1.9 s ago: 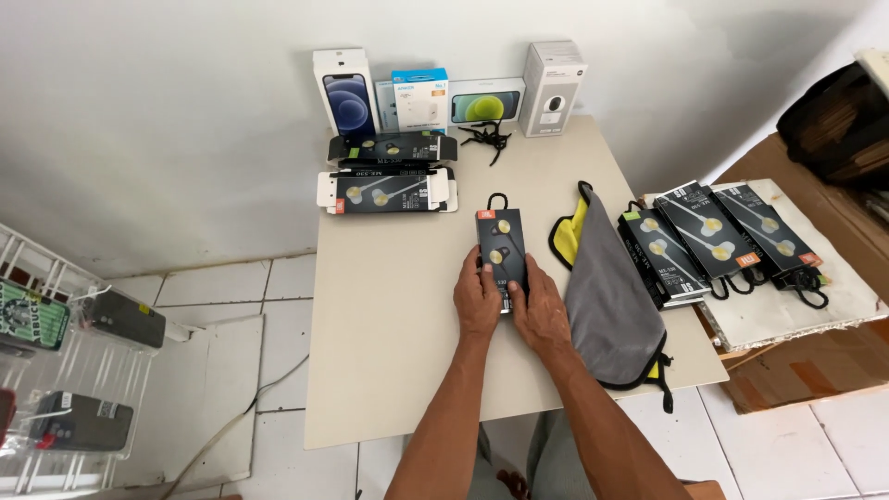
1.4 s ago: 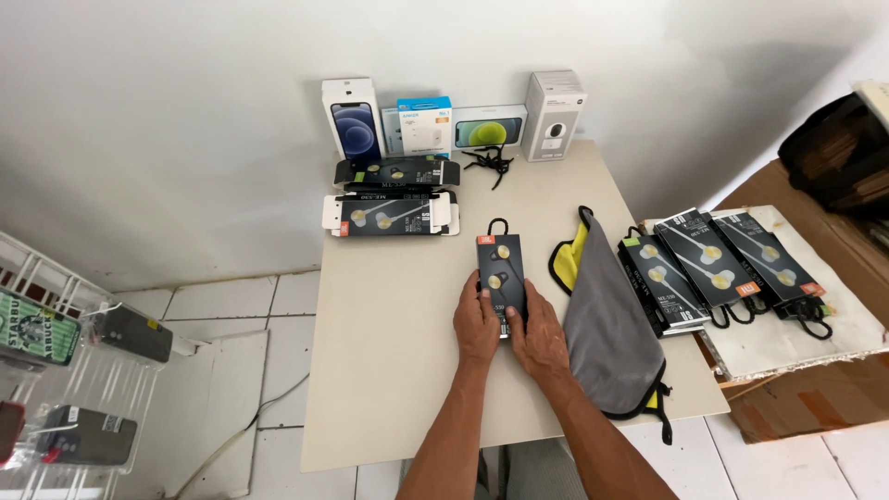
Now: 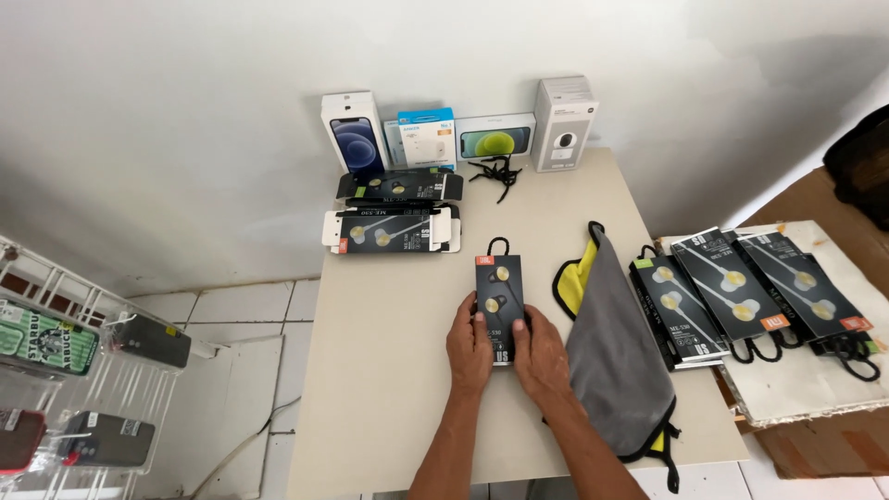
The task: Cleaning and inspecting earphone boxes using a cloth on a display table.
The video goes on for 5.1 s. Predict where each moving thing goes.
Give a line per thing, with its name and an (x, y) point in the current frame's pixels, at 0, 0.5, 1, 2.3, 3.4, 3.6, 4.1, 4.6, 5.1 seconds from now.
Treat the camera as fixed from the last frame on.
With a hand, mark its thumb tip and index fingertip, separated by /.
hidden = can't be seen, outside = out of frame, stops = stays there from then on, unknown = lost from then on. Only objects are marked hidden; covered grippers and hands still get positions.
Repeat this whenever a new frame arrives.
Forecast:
black JBL earphone box with orange logo: (500, 306) (501, 302) (508, 286) (521, 251) stops
short black handle cord: (499, 239) (496, 235) (510, 215) (534, 185) (527, 184) stops
left hand: (476, 316)/(474, 294) (479, 308)/(475, 286) (492, 286)/(485, 274) (496, 262)/(498, 246) (498, 267)/(499, 252) stops
right hand: (519, 316)/(525, 305) (513, 261)/(506, 266) (530, 250)/(518, 253) (538, 247)/(533, 239) stops

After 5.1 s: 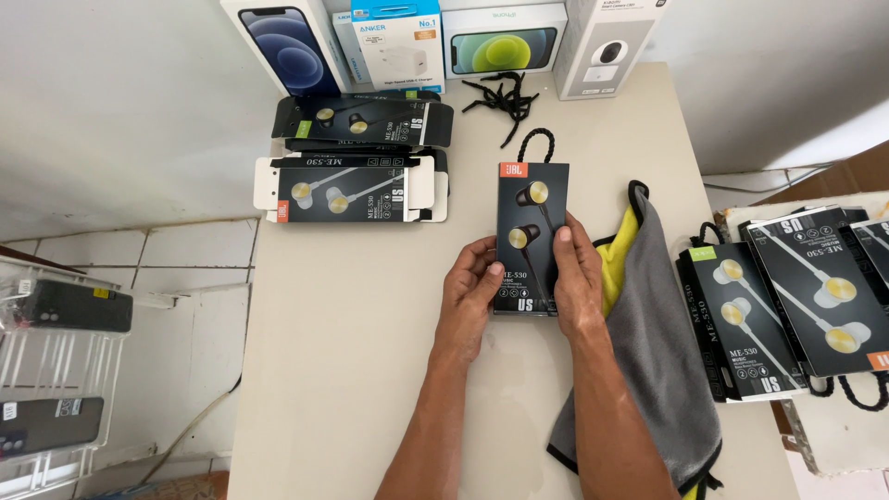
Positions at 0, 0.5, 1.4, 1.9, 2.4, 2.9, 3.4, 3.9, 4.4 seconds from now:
black JBL earphone box with orange logo: (529, 237) (529, 240) (523, 234) (555, 306) (535, 406) (484, 422) (484, 410) (485, 400) (486, 392)
short black handle cord: (540, 132) (538, 132) (559, 137) (568, 310) (560, 441) (556, 484) (562, 473) (561, 464) (560, 460)
left hand: (499, 263)/(502, 237) (498, 264)/(501, 238) (491, 260)/(485, 240) (480, 295)/(474, 283) (501, 347)/(492, 329) (480, 376)/(434, 344) (481, 376)/(422, 347) (489, 362)/(425, 333) (492, 356)/(429, 329)
right hand: (565, 227)/(547, 204) (563, 229)/(546, 205) (547, 231)/(538, 216) (555, 334)/(572, 309) (552, 471)/(598, 435) outside (532, 467)/(560, 468) (533, 452)/(564, 464) (529, 446)/(562, 457)

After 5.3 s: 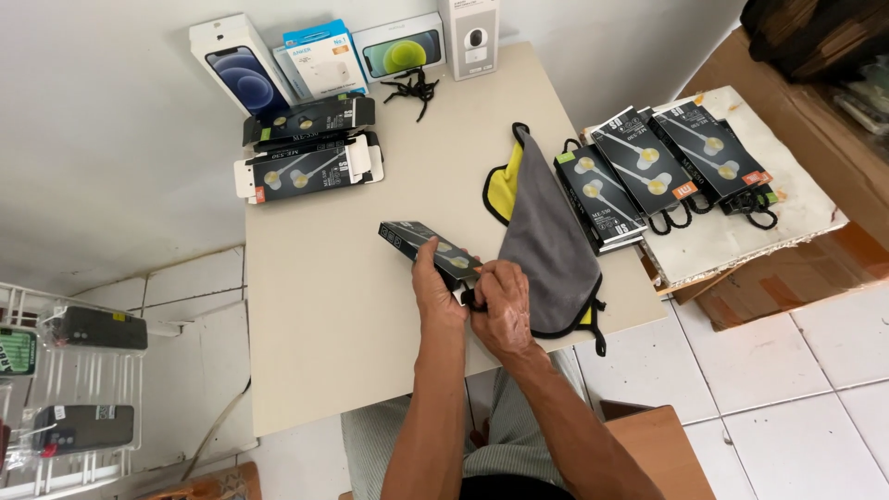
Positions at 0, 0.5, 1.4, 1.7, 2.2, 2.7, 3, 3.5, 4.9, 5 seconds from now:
black JBL earphone box with orange logo: (432, 253) (428, 255) (422, 247) (439, 233) (439, 233) (442, 233) (439, 233) (440, 231) (424, 232) (424, 232)
short black handle cord: (475, 301) (469, 308) (464, 310) (459, 299) (455, 300) (459, 303) (455, 301) (452, 301) (441, 306) (441, 306)
left hand: (439, 236)/(437, 246) (427, 235)/(442, 245) (416, 224)/(411, 237) (436, 254)/(439, 257) (460, 303)/(453, 284) (456, 299)/(454, 287) (451, 297)/(451, 288) (448, 296)/(448, 287) (440, 297)/(439, 289) (441, 298)/(439, 289)
right hand: (473, 291)/(484, 301) (460, 313)/(468, 297) (457, 291)/(462, 285) (459, 283)/(459, 285) (462, 291)/(459, 283) (459, 298)/(458, 287) (461, 295)/(459, 293) (455, 289)/(458, 295) (451, 293)/(440, 288) (451, 295)/(444, 282)

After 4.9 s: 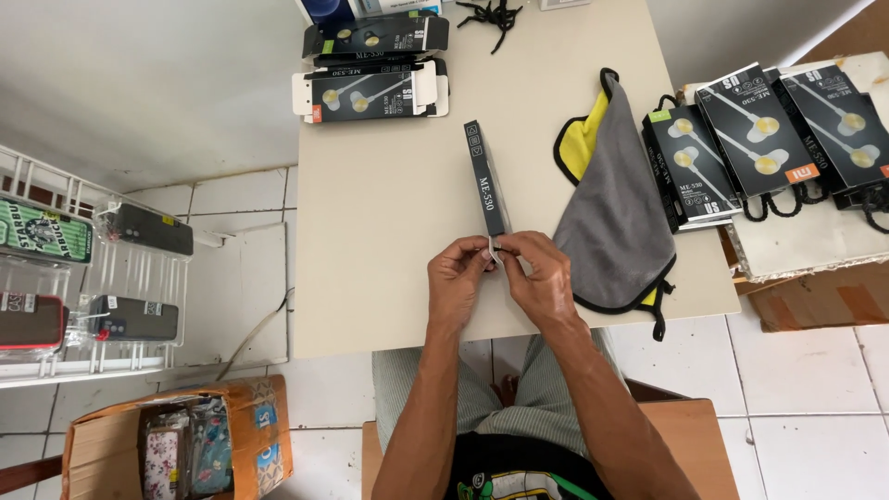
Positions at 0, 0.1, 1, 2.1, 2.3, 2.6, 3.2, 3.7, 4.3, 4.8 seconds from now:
black JBL earphone box with orange logo: (486, 179) (486, 179) (502, 179) (532, 191) (532, 189) (503, 176) (489, 179) (491, 179) (514, 179) (497, 178)
short black handle cord: (492, 261) (491, 261) (484, 267) (465, 229) (485, 222) (492, 242) (488, 259) (487, 267) (499, 255) (488, 254)
left hand: (491, 251)/(491, 243) (491, 252)/(491, 242) (480, 247)/(490, 244) (472, 254)/(466, 227) (488, 258)/(505, 237) (502, 258)/(507, 245) (491, 257)/(500, 249) (501, 257)/(504, 253) (492, 257)/(501, 243) (493, 255)/(503, 247)

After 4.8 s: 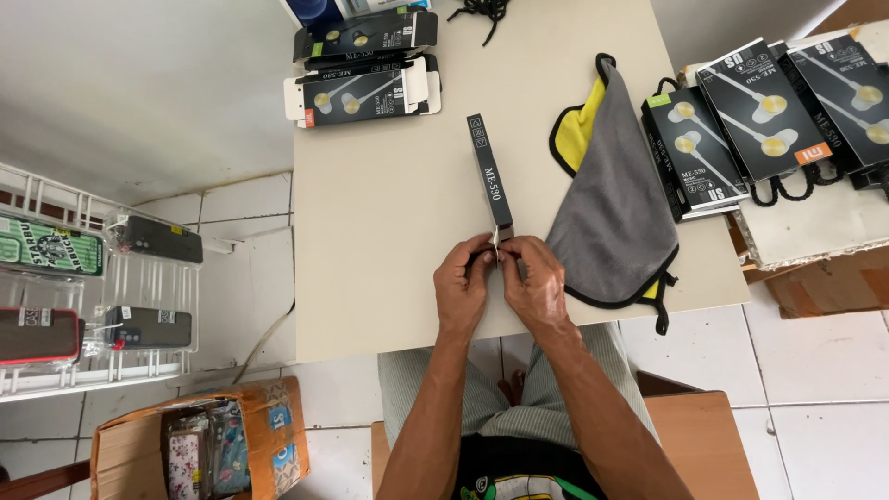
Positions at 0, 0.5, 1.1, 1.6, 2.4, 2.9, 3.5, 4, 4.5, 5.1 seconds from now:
black JBL earphone box with orange logo: (490, 174) (495, 173) (483, 175) (481, 184) (478, 183) (478, 191) stops
short black handle cord: (483, 251) (493, 256) (491, 261) (498, 251) (480, 269) (493, 267) (509, 265) (504, 147) (499, 86) (490, 34)
left hand: (488, 252)/(498, 244) (491, 251)/(498, 244) (490, 254)/(498, 249) (486, 252)/(493, 248) (460, 250)/(463, 236) (479, 264)/(473, 247) (423, 207)/(417, 190) (475, 197)/(435, 176) stops
right hand: (503, 248)/(499, 248) (503, 249)/(498, 253) (500, 248)/(495, 251) (506, 250)/(501, 249) (512, 248)/(501, 242) (488, 286)/(480, 266) (508, 246)/(508, 242) (501, 139)/(501, 134) (492, 73)/(488, 71) (481, 23)/(481, 12)

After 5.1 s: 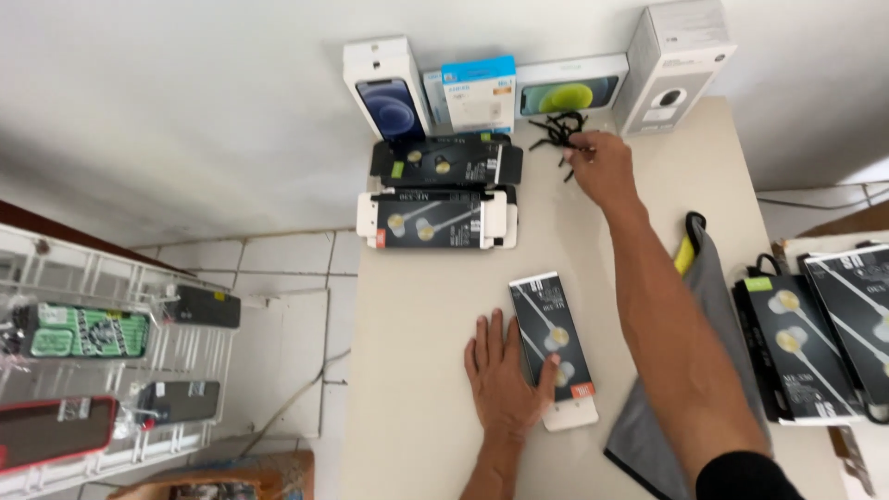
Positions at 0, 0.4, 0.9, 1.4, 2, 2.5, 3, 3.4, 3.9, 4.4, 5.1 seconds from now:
black JBL earphone box with orange logo: (551, 340) (557, 339) (567, 373) (561, 371) (535, 369) (532, 375) (530, 377) (528, 369) (536, 366) (538, 375) (555, 366)
left hand: (552, 357)/(513, 320) (561, 359)/(521, 322) (558, 385)/(540, 336) (444, 355)/(497, 333) (597, 423)/(566, 354) (510, 360)/(564, 353) (511, 356)/(567, 356) (515, 348)/(561, 351) (527, 349)/(566, 356) (516, 357)/(572, 358) (551, 371)/(582, 359)
right hand: (568, 153)/(568, 140) (578, 305)/(574, 287) (595, 332)/(605, 306) (638, 349)/(644, 329) (601, 409)/(616, 374) (591, 430)/(595, 414) (578, 435)/(591, 422) (571, 410)/(587, 415) (573, 406)/(597, 422) (568, 439)/(600, 452) (593, 407)/(610, 403)

